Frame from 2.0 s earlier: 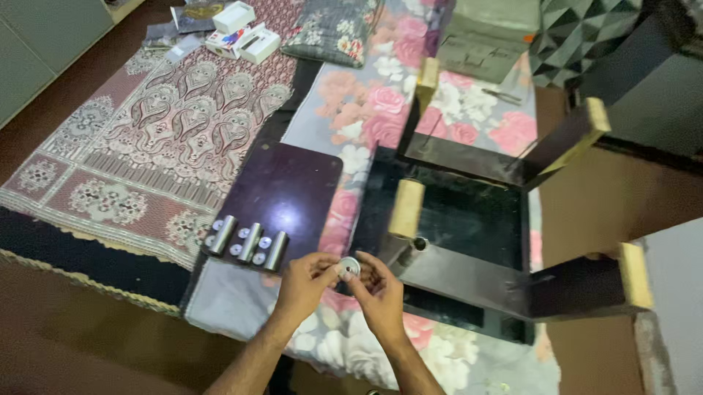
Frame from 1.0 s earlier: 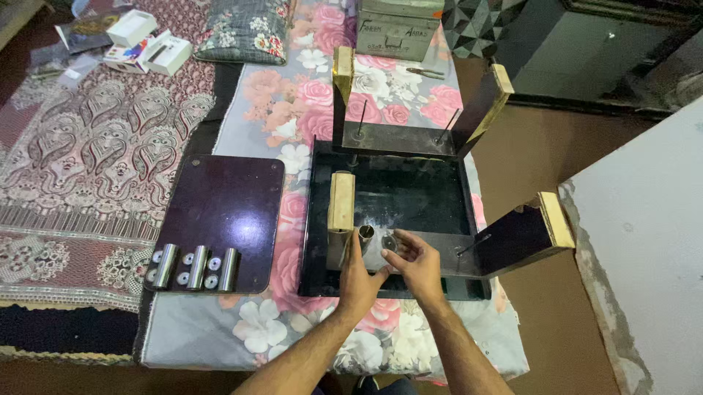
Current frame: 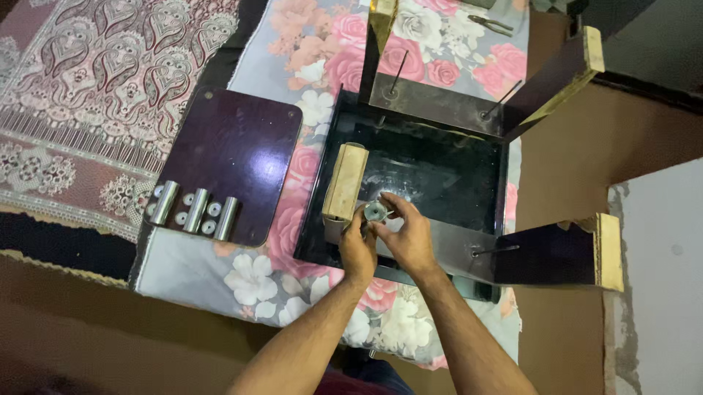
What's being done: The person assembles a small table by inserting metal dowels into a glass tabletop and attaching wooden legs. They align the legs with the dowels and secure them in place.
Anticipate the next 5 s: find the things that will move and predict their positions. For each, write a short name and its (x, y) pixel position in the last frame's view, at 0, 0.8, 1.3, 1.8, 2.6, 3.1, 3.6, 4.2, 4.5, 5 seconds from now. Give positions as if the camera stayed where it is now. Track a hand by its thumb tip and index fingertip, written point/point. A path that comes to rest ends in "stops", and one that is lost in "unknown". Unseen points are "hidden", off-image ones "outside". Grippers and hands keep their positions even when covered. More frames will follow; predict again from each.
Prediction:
left hand: (374, 225)/(366, 204) (373, 228)/(363, 207) (378, 224)/(368, 207) (380, 222)/(368, 207) (367, 225)/(361, 206) (369, 222)/(359, 202) (364, 255)/(351, 234) (201, 242)/(191, 229) (159, 228)/(147, 213) (161, 225)/(155, 211)
right hand: (373, 225)/(384, 192) (370, 227)/(377, 203) (369, 227)/(374, 201) (372, 229)/(376, 197) (360, 229)/(377, 194) (364, 221)/(382, 187) (376, 242)/(388, 223) (251, 245)/(253, 238) (220, 217)/(228, 210) (194, 229)/(199, 216)

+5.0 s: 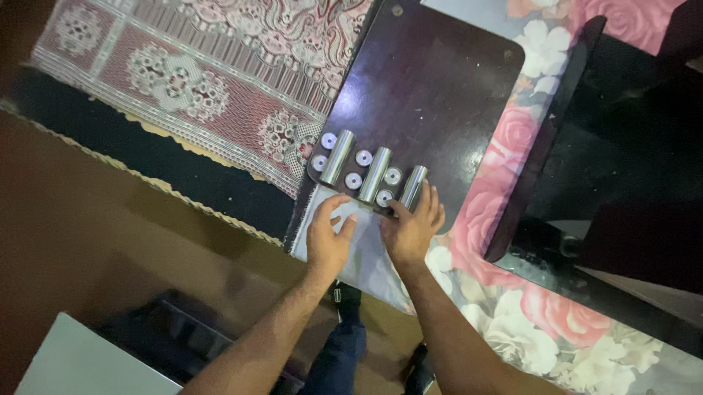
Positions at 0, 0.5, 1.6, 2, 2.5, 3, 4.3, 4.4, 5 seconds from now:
round metal end cap: (384, 199) (388, 205) outside outside outside outside outside outside outside
left hand: (354, 219)/(347, 198) (360, 223)/(357, 210) outside outside outside outside outside outside outside
right hand: (380, 220)/(389, 204) (386, 224)/(389, 218) outside outside outside outside outside outside outside

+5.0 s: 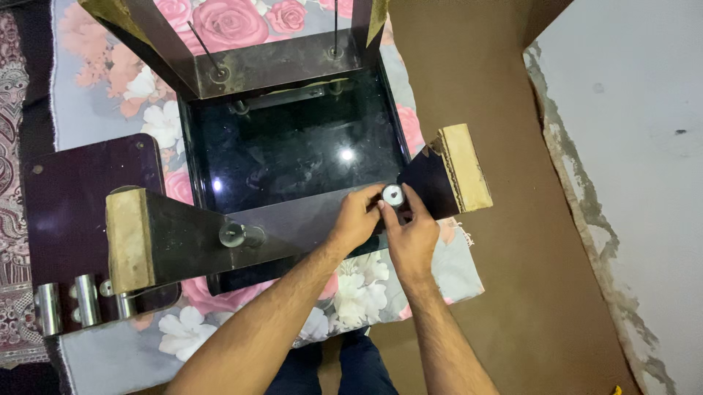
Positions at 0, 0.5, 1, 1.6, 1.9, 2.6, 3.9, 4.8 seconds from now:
round metal end cap: (393, 195) (388, 203) (385, 202) (382, 203) (381, 204) (388, 208) (388, 208) hidden
left hand: (382, 203)/(391, 188) (364, 216)/(369, 190) (364, 223)/(375, 196) (361, 226)/(372, 195) (360, 227)/(373, 195) (362, 239)/(364, 197) outside outside
right hand: (383, 205)/(404, 187) (378, 209)/(396, 194) (381, 212)/(397, 194) (381, 217)/(393, 207) (379, 218)/(392, 202) (382, 233)/(403, 212) outside/(93, 387) (101, 333)/(125, 320)

